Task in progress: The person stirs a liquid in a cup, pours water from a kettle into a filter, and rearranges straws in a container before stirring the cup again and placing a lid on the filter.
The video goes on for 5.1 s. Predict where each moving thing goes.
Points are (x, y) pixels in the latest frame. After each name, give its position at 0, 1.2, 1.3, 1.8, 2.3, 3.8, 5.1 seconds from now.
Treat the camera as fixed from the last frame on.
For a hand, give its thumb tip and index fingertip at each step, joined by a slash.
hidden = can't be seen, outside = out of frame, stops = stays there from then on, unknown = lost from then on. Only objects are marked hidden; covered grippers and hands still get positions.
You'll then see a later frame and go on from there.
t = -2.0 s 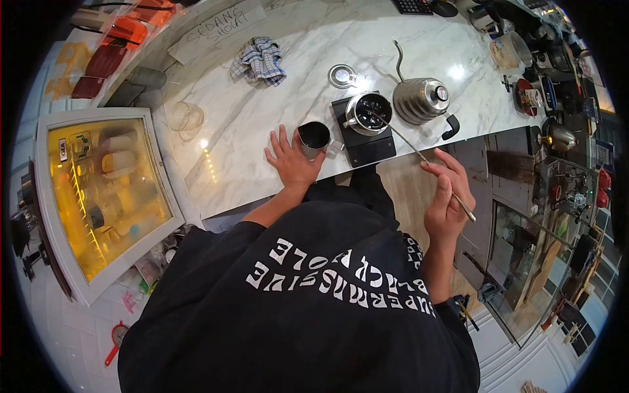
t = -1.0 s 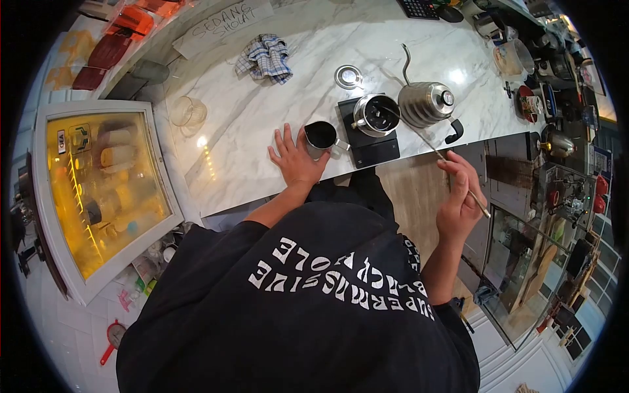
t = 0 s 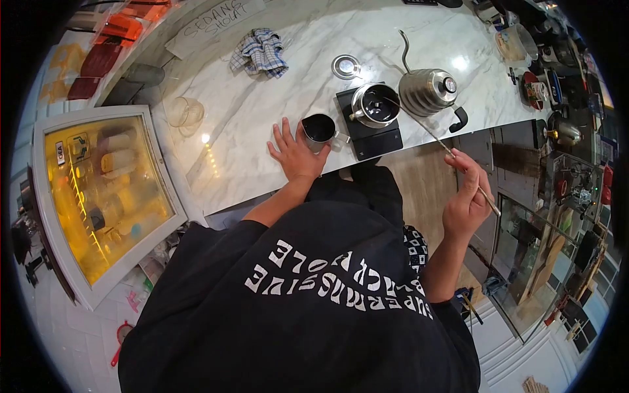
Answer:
long metal bar spoon: (440, 143) (439, 130) (440, 132) (436, 137) (437, 137) (439, 144) (439, 146)
right hand: (470, 167)/(454, 157) (474, 152)/(458, 145) (477, 156)/(460, 148) (469, 158)/(453, 151) (467, 156)/(452, 150) (466, 161)/(454, 155) (460, 159)/(448, 152)

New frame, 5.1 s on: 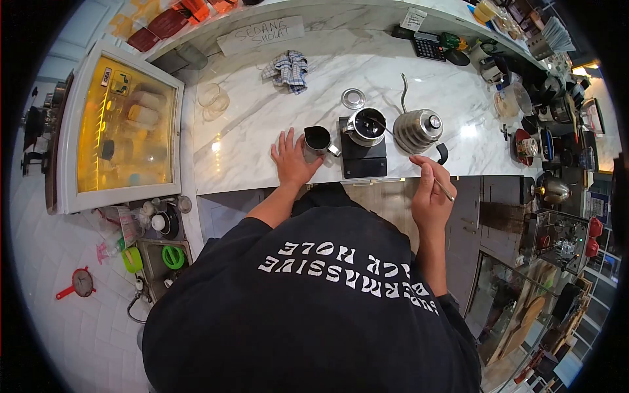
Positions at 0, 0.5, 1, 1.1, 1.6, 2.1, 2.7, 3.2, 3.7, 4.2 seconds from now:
long metal bar spoon: (408, 153) (411, 153) (407, 151) (413, 150) (412, 152) (411, 152) (410, 152) (408, 155) (413, 156) (419, 161)
right hand: (425, 166)/(416, 160) (429, 167)/(419, 162) (428, 165)/(417, 159) (433, 164)/(423, 158) (434, 164)/(423, 158) (431, 161)/(420, 156) (430, 163)/(422, 157) (425, 164)/(417, 158) (434, 165)/(425, 160) (442, 173)/(432, 167)

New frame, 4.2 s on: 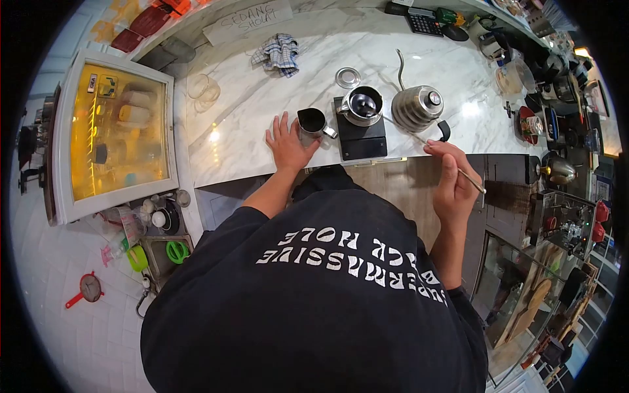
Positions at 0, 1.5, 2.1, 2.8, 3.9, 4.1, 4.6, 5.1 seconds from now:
long metal bar spoon: (419, 140) (407, 126) (416, 127) (412, 119) (412, 125) (418, 123) (419, 125) (413, 127)
right hand: (444, 153)/(433, 146) (427, 134)/(416, 132) (438, 135)/(424, 133) (435, 127)/(422, 125) (434, 133)/(420, 128) (442, 133)/(430, 126) (440, 135)/(427, 130) (434, 136)/(422, 129)

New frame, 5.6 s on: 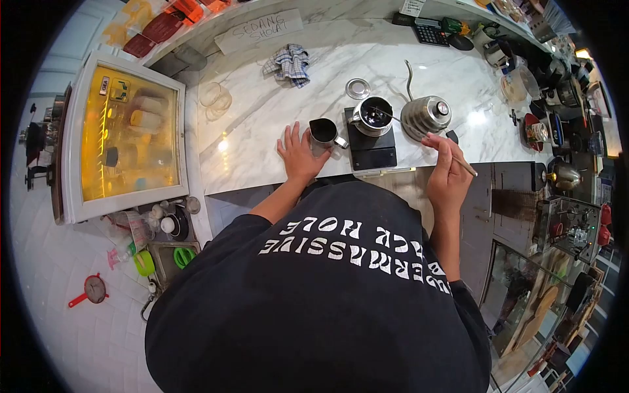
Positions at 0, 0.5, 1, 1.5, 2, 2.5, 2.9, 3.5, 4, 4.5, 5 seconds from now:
long metal bar spoon: (423, 135) (428, 135) (430, 138) (426, 137) (434, 141) (433, 137) (367, 143) (346, 136) (314, 101) (310, 94) (306, 93)
left hand: (328, 153)/(309, 130) (328, 152)/(308, 130) (328, 152)/(308, 130) (328, 152)/(308, 130) (328, 152)/(307, 131) (321, 154)/(307, 131) (304, 157)/(291, 136) stops
right hand: (444, 143)/(431, 139) (449, 145)/(437, 139) (451, 148)/(439, 141) (449, 148)/(437, 141) (471, 164)/(452, 153) (484, 170)/(458, 155) (395, 142)/(382, 143) (352, 139)/(352, 137) (302, 83)/(313, 85) (294, 78)/(306, 80) (359, 66)/(362, 68)

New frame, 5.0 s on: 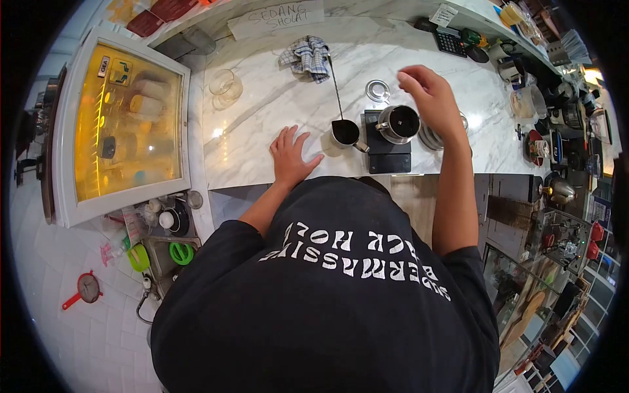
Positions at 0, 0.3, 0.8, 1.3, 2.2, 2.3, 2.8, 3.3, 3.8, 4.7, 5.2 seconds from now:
round steel filter lid: (377, 90) (377, 90) (377, 90) (377, 90) (378, 84) (378, 84) (375, 83) (385, 76) (425, 114) (400, 119) (403, 119)
right hand: (400, 76)/(399, 77) (434, 98)/(432, 97) (373, 94)/(380, 75) (375, 105)/(380, 78) (377, 98)/(384, 76) (377, 98)/(384, 76) (378, 97)/(381, 73) (392, 81)/(392, 65) (439, 115)/(438, 110) (413, 118)/(416, 114) (405, 131)/(414, 112)

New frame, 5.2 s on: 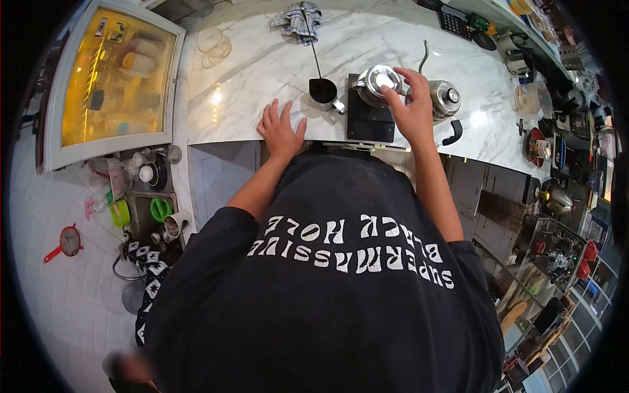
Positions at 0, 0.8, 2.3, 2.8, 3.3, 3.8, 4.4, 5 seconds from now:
left hand: (303, 121)/(290, 102) (306, 101)/(302, 88) (366, 83)/(359, 93) stops
right hand: (382, 91)/(395, 73) (382, 117)/(415, 94) (396, 138)/(412, 131) (399, 136)/(415, 130) (405, 132)/(421, 126) (405, 134)/(419, 128) (410, 120)/(422, 113) (396, 115)/(406, 99)

